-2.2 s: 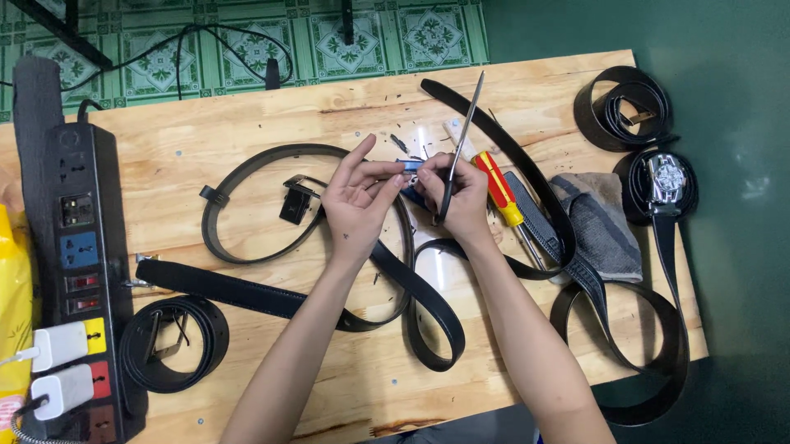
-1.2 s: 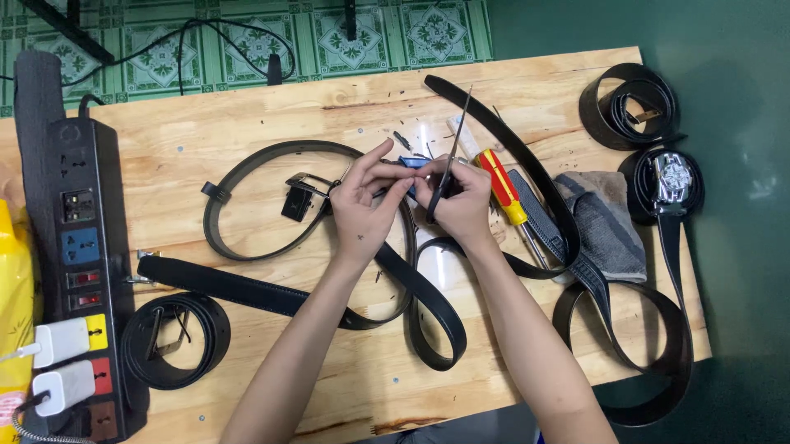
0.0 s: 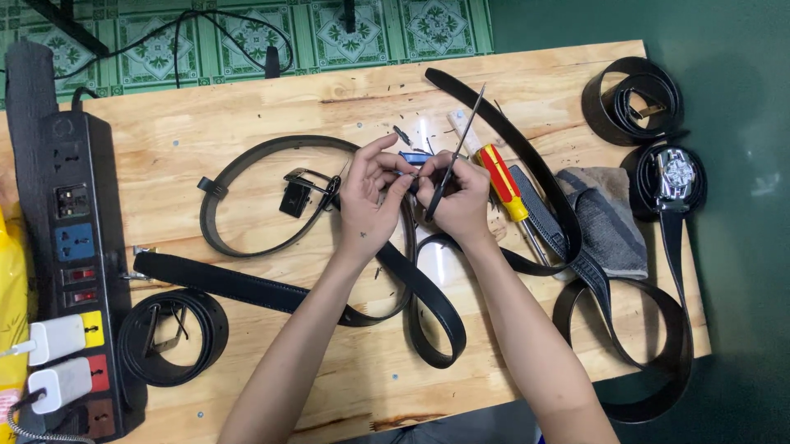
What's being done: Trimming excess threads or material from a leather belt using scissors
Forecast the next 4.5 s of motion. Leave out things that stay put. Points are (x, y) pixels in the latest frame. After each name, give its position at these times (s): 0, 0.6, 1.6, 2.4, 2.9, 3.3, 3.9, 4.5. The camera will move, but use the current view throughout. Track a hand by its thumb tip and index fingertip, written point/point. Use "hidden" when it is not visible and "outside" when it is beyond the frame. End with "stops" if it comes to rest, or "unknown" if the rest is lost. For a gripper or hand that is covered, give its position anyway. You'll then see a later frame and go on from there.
left hand: (407, 172)/(392, 135) (395, 166)/(370, 128) (406, 171)/(388, 134) (409, 175)/(400, 145) (406, 172)/(391, 138) (408, 172)/(402, 147) (415, 181)/(406, 149) (411, 179)/(397, 142)

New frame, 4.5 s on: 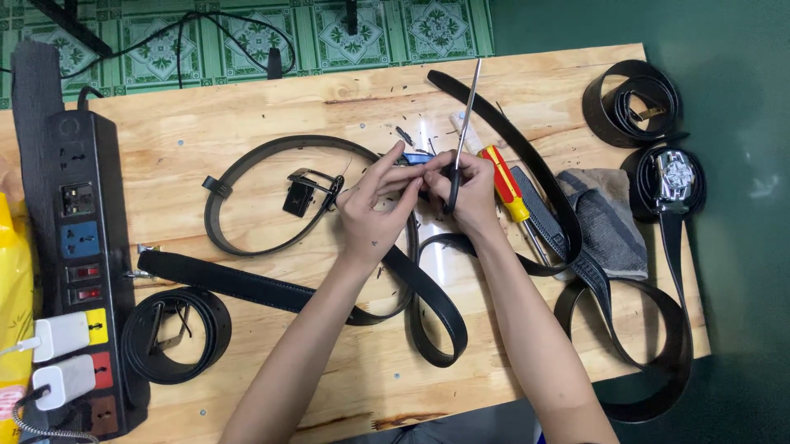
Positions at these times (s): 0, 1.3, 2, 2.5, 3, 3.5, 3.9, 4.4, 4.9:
left hand: (416, 179)/(402, 142) (420, 181)/(410, 150) (424, 181)/(401, 140) (425, 182)/(410, 147) (426, 185)/(414, 153) (425, 184)/(410, 152) (429, 186)/(416, 156) (432, 190)/(415, 157) (425, 182)/(402, 150)

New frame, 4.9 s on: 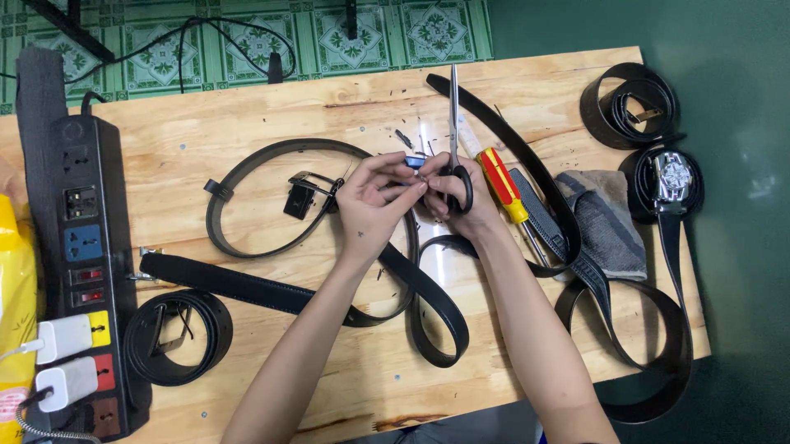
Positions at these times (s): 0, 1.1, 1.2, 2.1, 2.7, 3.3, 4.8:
left hand: (424, 185)/(401, 152) (426, 190)/(408, 150) (426, 190)/(406, 148) (415, 179)/(390, 136) (413, 179)/(389, 141) (421, 182)/(397, 146) (402, 174)/(371, 142)

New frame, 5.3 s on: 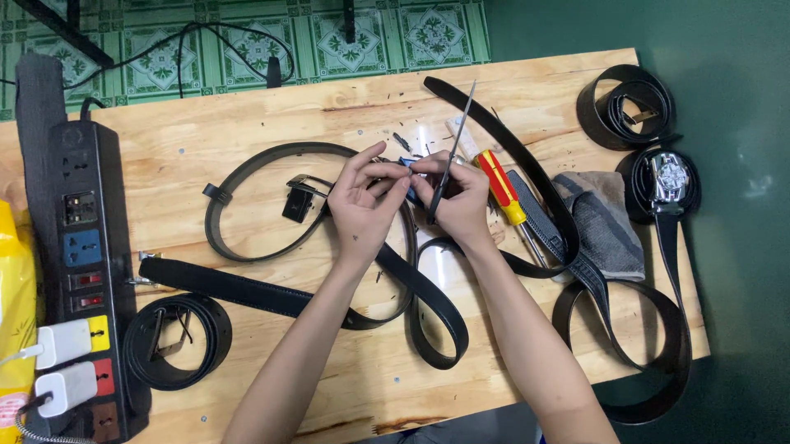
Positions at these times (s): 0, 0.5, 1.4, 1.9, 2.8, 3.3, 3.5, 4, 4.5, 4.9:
left hand: (409, 178)/(383, 143) (406, 176)/(377, 139) (403, 176)/(382, 147) (405, 180)/(404, 158) (405, 176)/(382, 147) (407, 179)/(401, 153) (408, 179)/(391, 147) (405, 177)/(382, 147) (399, 175)/(381, 146) (395, 172)/(370, 143)
right hand: (408, 176)/(411, 166) (411, 174)/(414, 166) (409, 173)/(417, 169) (412, 178)/(417, 175) (411, 176)/(418, 173) (414, 176)/(418, 180) (420, 177)/(425, 178) (420, 172)/(423, 170) (404, 175)/(416, 171) (410, 168)/(412, 166)

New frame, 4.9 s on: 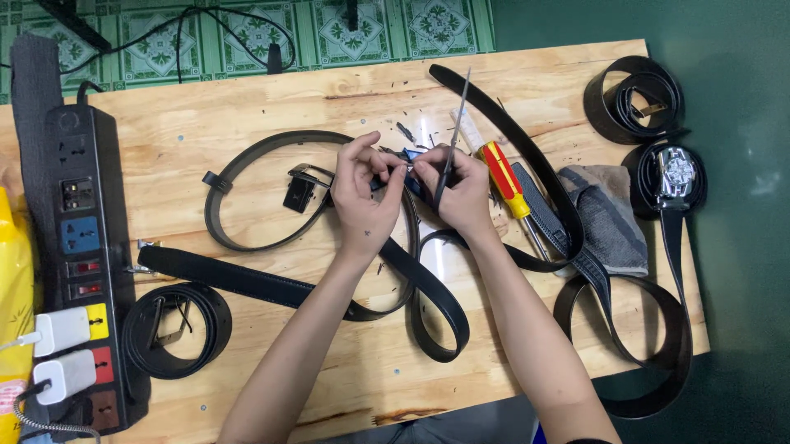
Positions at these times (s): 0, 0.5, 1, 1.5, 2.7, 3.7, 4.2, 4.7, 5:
black-handled scissors: (452, 146) (466, 142) (467, 142) (464, 143) (423, 155) (404, 169) (403, 170) (407, 167) (408, 165)
small dark leather piece: (409, 165) (410, 160) (409, 162) (409, 160) (397, 159) (376, 154) (377, 153) (386, 153) (395, 159)
left hand: (398, 164)/(374, 134) (403, 166)/(386, 133) (407, 163)/(408, 151) (403, 159)/(406, 149) (385, 157)/(381, 147) (369, 153)/(364, 148) (376, 153)/(366, 148) (381, 154)/(374, 143) (391, 160)/(390, 150)
right hand: (414, 161)/(416, 158) (418, 161)/(428, 146) (414, 163)/(424, 149) (414, 164)/(424, 150) (395, 179)/(404, 152) (390, 200)/(403, 164) (391, 197)/(403, 168) (391, 190)/(408, 177) (390, 192)/(408, 179)

